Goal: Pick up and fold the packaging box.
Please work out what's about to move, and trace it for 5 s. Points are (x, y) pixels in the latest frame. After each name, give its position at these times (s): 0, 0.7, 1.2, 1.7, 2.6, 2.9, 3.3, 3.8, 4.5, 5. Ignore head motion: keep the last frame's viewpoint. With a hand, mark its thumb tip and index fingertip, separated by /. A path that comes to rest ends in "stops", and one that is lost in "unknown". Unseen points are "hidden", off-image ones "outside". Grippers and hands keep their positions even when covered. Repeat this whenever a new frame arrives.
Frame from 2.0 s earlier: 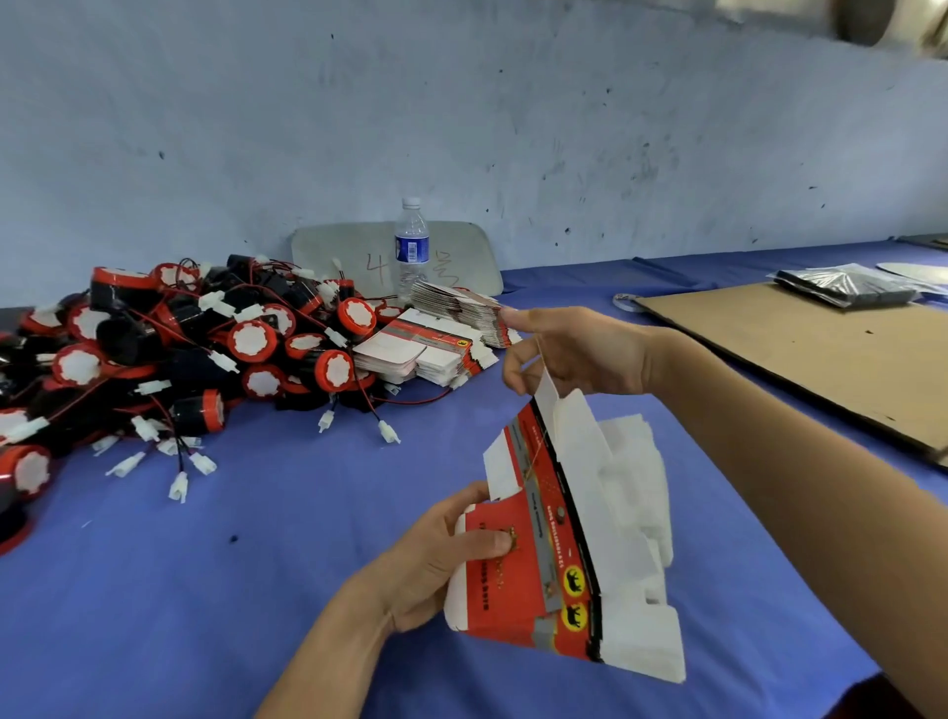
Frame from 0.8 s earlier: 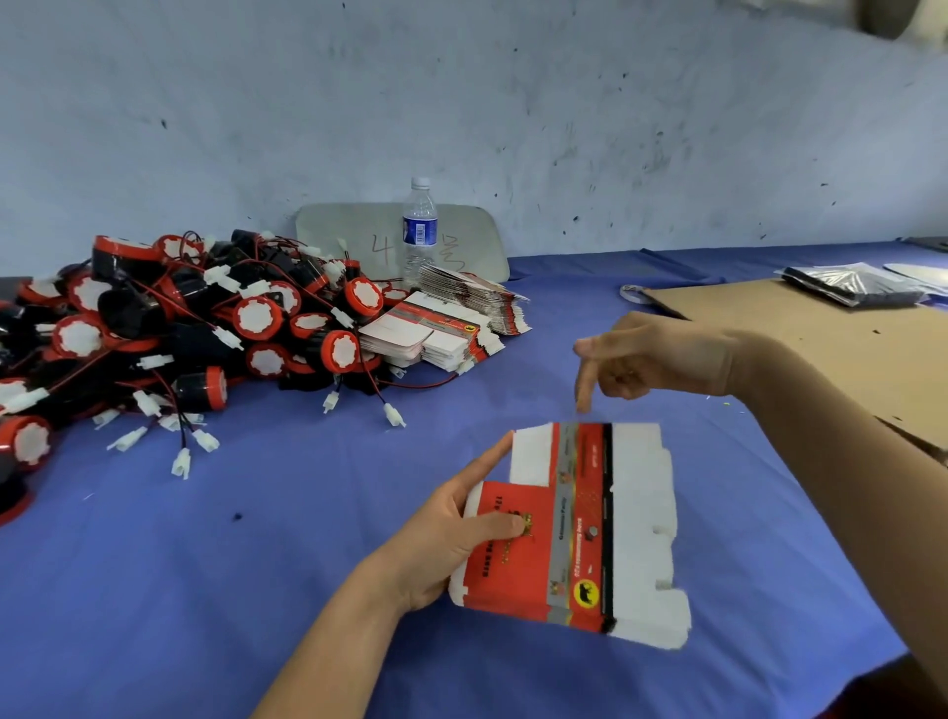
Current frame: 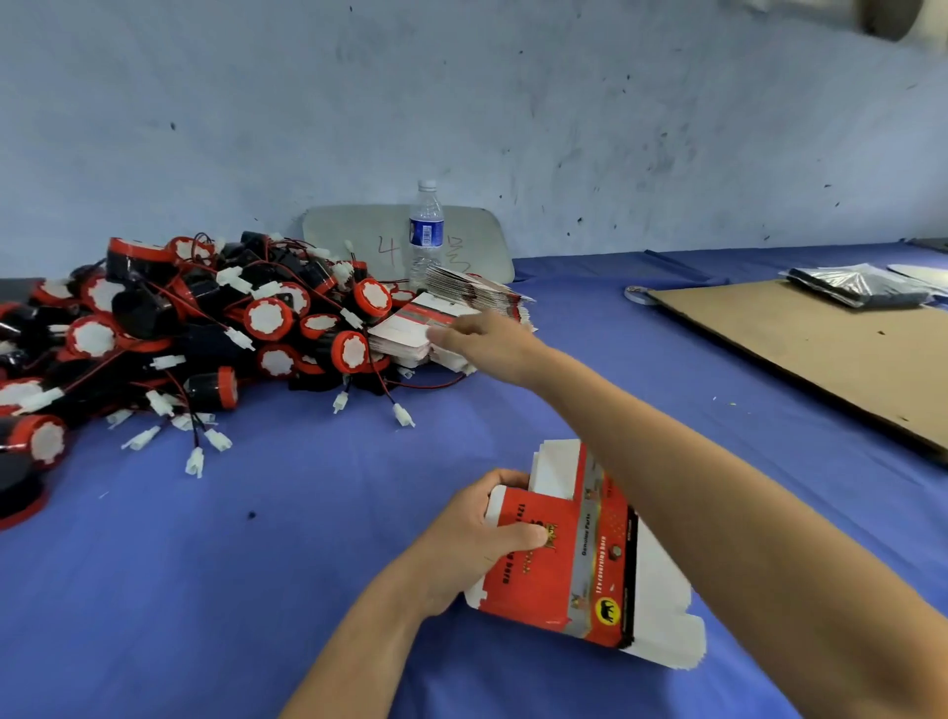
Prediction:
stack of flat red and white boxes: (585, 560) (554, 437) stops
red and white packaging box: hidden hidden (575, 416) (486, 390) (374, 447) (382, 432) (391, 433) (409, 469) (354, 448) (393, 453)
left hand: (551, 532)/(542, 487) (466, 443)/(436, 413) (464, 454)/(462, 432) (481, 419)/(412, 358) (305, 436)/(355, 441) (347, 469)/(362, 450) (299, 419)/(388, 423) (369, 447)/(368, 445) (309, 436)/(302, 440) (408, 479)/(349, 402)
right hand: (424, 332)/(436, 353) (567, 403)/(586, 428) (616, 378)/(601, 396) (540, 337)/(514, 356) (432, 397)/(388, 424) (429, 405)/(399, 417) (432, 393)/(378, 414) (402, 440)/(363, 471) (384, 451)/(372, 436) (413, 415)/(385, 411)

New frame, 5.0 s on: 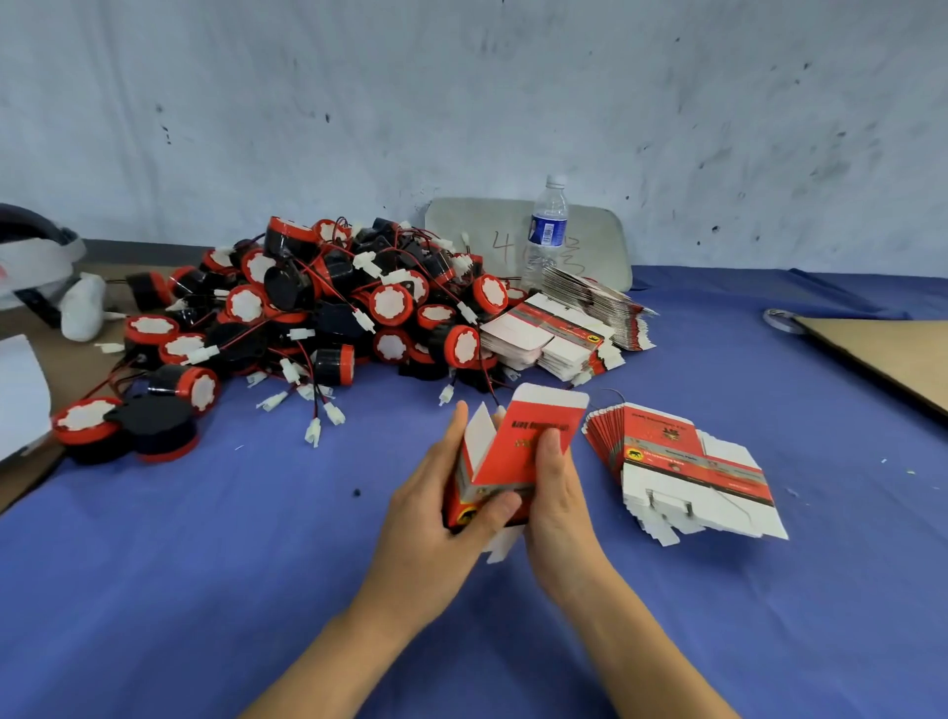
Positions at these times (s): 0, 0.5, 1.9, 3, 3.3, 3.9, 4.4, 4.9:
red and white packaging box: (507, 463) (449, 458) (473, 491) (458, 501) (470, 505) (472, 469) stops
left hand: (521, 495)/(468, 401) (402, 411)/(449, 411) (472, 463)/(455, 482) (433, 452)/(453, 416) (457, 463)/(472, 430) (522, 534)/(452, 381) (520, 526)/(458, 389) (519, 529)/(453, 382)
right hand: (539, 428)/(496, 414) (486, 484)/(475, 394) (506, 437)/(484, 448) (463, 458)/(464, 465) (480, 453)/(482, 465) (475, 459)/(477, 399) (476, 477)/(476, 407) (496, 473)/(474, 399)

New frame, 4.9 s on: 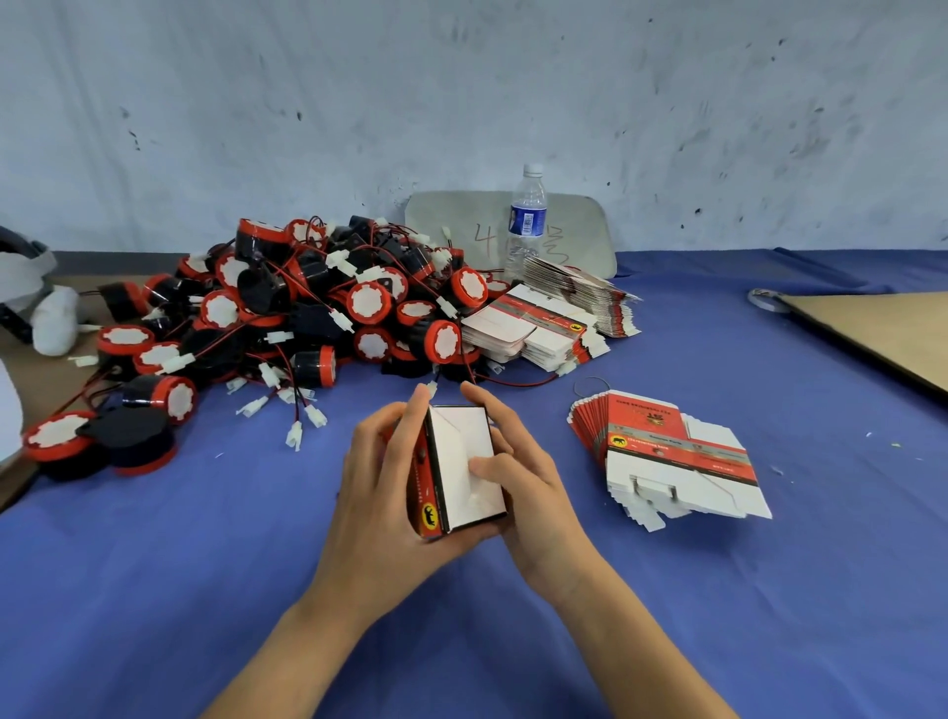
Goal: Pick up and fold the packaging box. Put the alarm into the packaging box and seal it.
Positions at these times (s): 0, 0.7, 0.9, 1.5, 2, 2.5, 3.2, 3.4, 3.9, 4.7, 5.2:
red and white packaging box: (453, 468) (449, 486) (463, 491) (447, 476) (453, 476) (455, 481) (458, 497) (450, 501) (446, 503) (443, 487) (446, 488)
red and black wired alarm: (437, 341) (437, 341) (437, 341) (417, 368) (418, 370) (399, 379) (439, 428) (436, 446) (444, 445) (452, 444) (465, 435)
left hand: (498, 523)/(423, 378) (428, 454)/(392, 385) (447, 474)/(399, 386) (492, 531)/(400, 383) (481, 504)/(397, 384) (449, 503)/(405, 391) (478, 490)/(446, 410) (478, 491)/(443, 419) (476, 478)/(447, 418) (482, 492)/(453, 424) (464, 481)/(452, 414)
right hand: (473, 468)/(448, 394) (433, 471)/(443, 463) (526, 368)/(512, 361) (423, 366)/(425, 333) (423, 393)/(413, 340) (400, 400)/(396, 351) (430, 468)/(443, 390) (436, 478)/(436, 407) (446, 486)/(450, 399) (431, 480)/(458, 412) (441, 465)/(473, 406)

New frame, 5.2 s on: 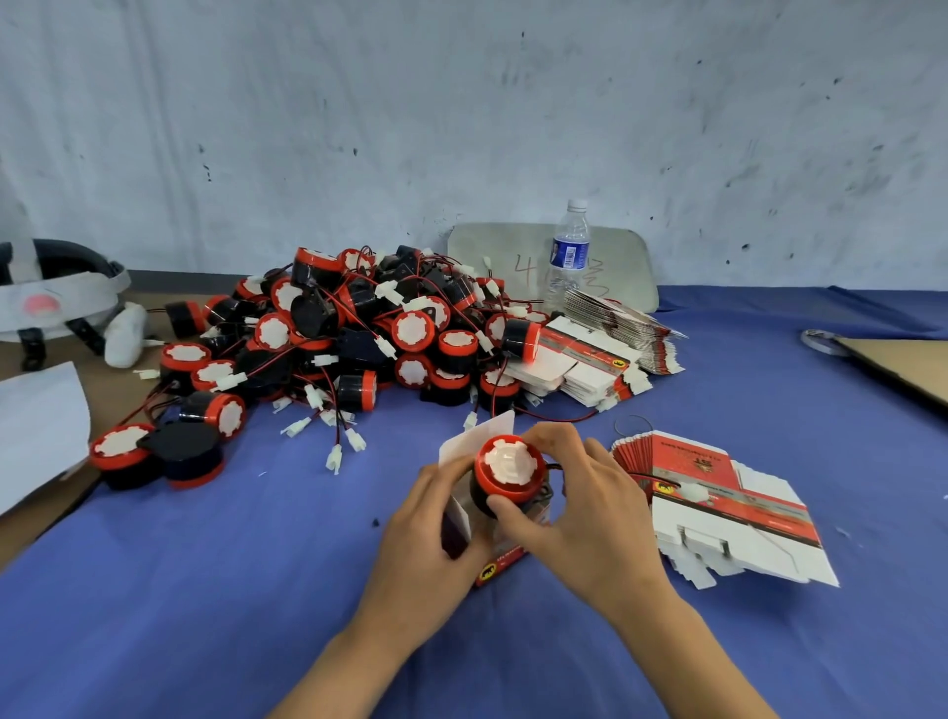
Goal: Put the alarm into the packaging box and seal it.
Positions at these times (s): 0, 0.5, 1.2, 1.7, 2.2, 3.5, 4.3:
red and white packaging box: (486, 526) (483, 527) (490, 511) (489, 514) (491, 496) (493, 481) (489, 482)
red and black wired alarm: (508, 473) (492, 491) (484, 508) (495, 515) (483, 511) (476, 481) (474, 483)
left hand: (505, 520)/(495, 450) (519, 539)/(497, 456) (515, 530)/(503, 477) (525, 549)/(506, 462) (485, 525)/(499, 509) (503, 543)/(508, 480) (493, 534)/(497, 464)
right hand: (482, 502)/(517, 442) (474, 529)/(494, 477) (511, 517)/(506, 515) (503, 497)/(503, 472) (590, 468)/(580, 411) (533, 568)/(523, 534) (510, 491)/(498, 477)

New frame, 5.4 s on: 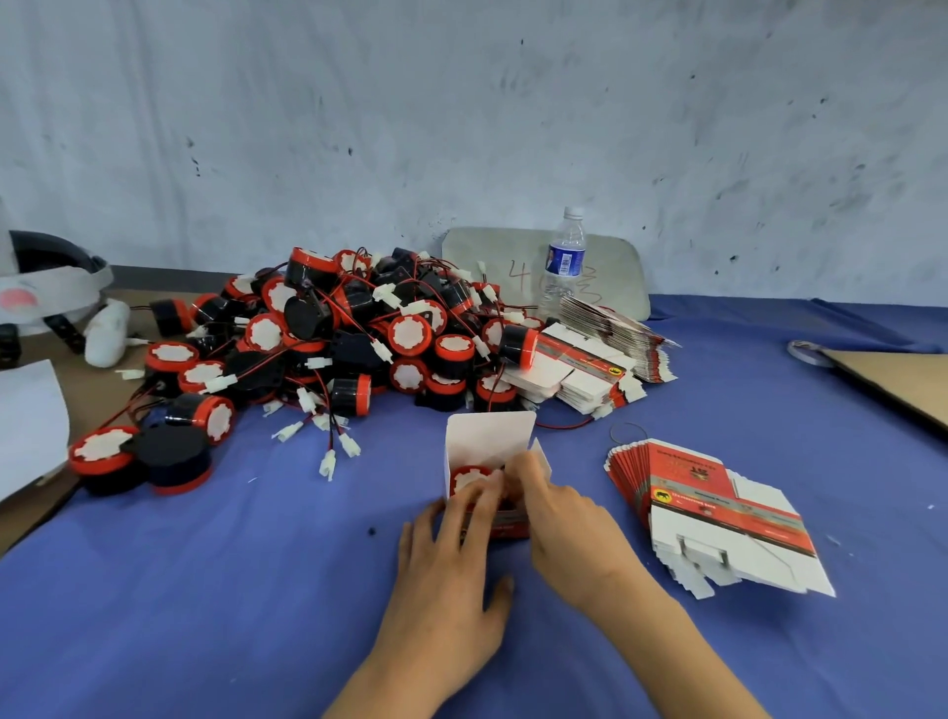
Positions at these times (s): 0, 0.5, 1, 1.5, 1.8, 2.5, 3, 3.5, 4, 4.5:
red and white packaging box: (490, 482) (490, 482) (495, 491) (494, 491) (489, 489) (485, 489) (476, 491) (482, 499) (482, 510) (473, 507)
left hand: (511, 563)/(494, 480) (506, 557)/(499, 484) (514, 543)/(513, 467) (474, 512)/(472, 454) (470, 504)/(462, 442) (473, 507)/(484, 463) (462, 500)/(476, 464) (455, 500)/(473, 468) (453, 501)/(474, 485) (434, 497)/(433, 489)
right hand: (542, 510)/(513, 469) (535, 502)/(508, 482) (548, 472)/(544, 447) (525, 495)/(523, 474) (522, 488)/(522, 465) (505, 475)/(507, 451) (489, 468)/(505, 411) (496, 493)/(494, 437) (486, 484)/(489, 469) (472, 505)/(481, 497)

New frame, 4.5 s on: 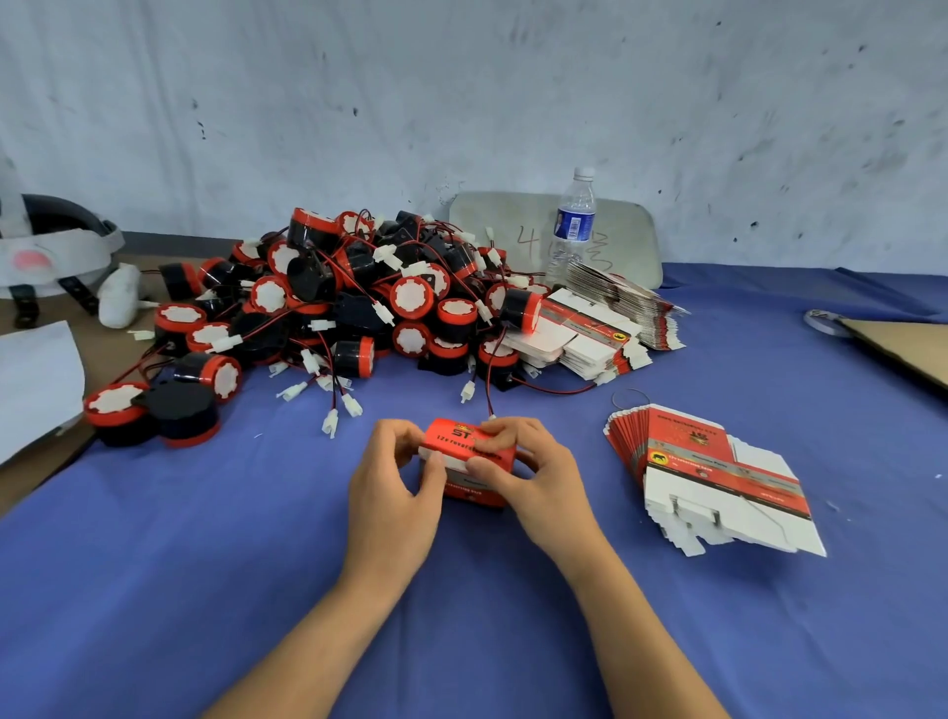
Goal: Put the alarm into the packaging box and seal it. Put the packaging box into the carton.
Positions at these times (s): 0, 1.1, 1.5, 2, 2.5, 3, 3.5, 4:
red and white packaging box: (468, 463) (483, 495) (482, 496) (486, 497) (483, 494) (475, 487) (598, 586) outside
left hand: (431, 453)/(429, 445) (467, 464)/(466, 442) (465, 464)/(466, 458) (520, 546)/(494, 421) (524, 536)/(483, 422) (497, 524)/(453, 409) (502, 540)/(487, 450) (473, 496)/(487, 479)
right hand: (467, 461)/(476, 453) (465, 477)/(456, 421) (464, 475)/(450, 434) (481, 469)/(469, 423) (476, 460)/(458, 421) (459, 492)/(469, 423) (586, 569)/(595, 505) outside

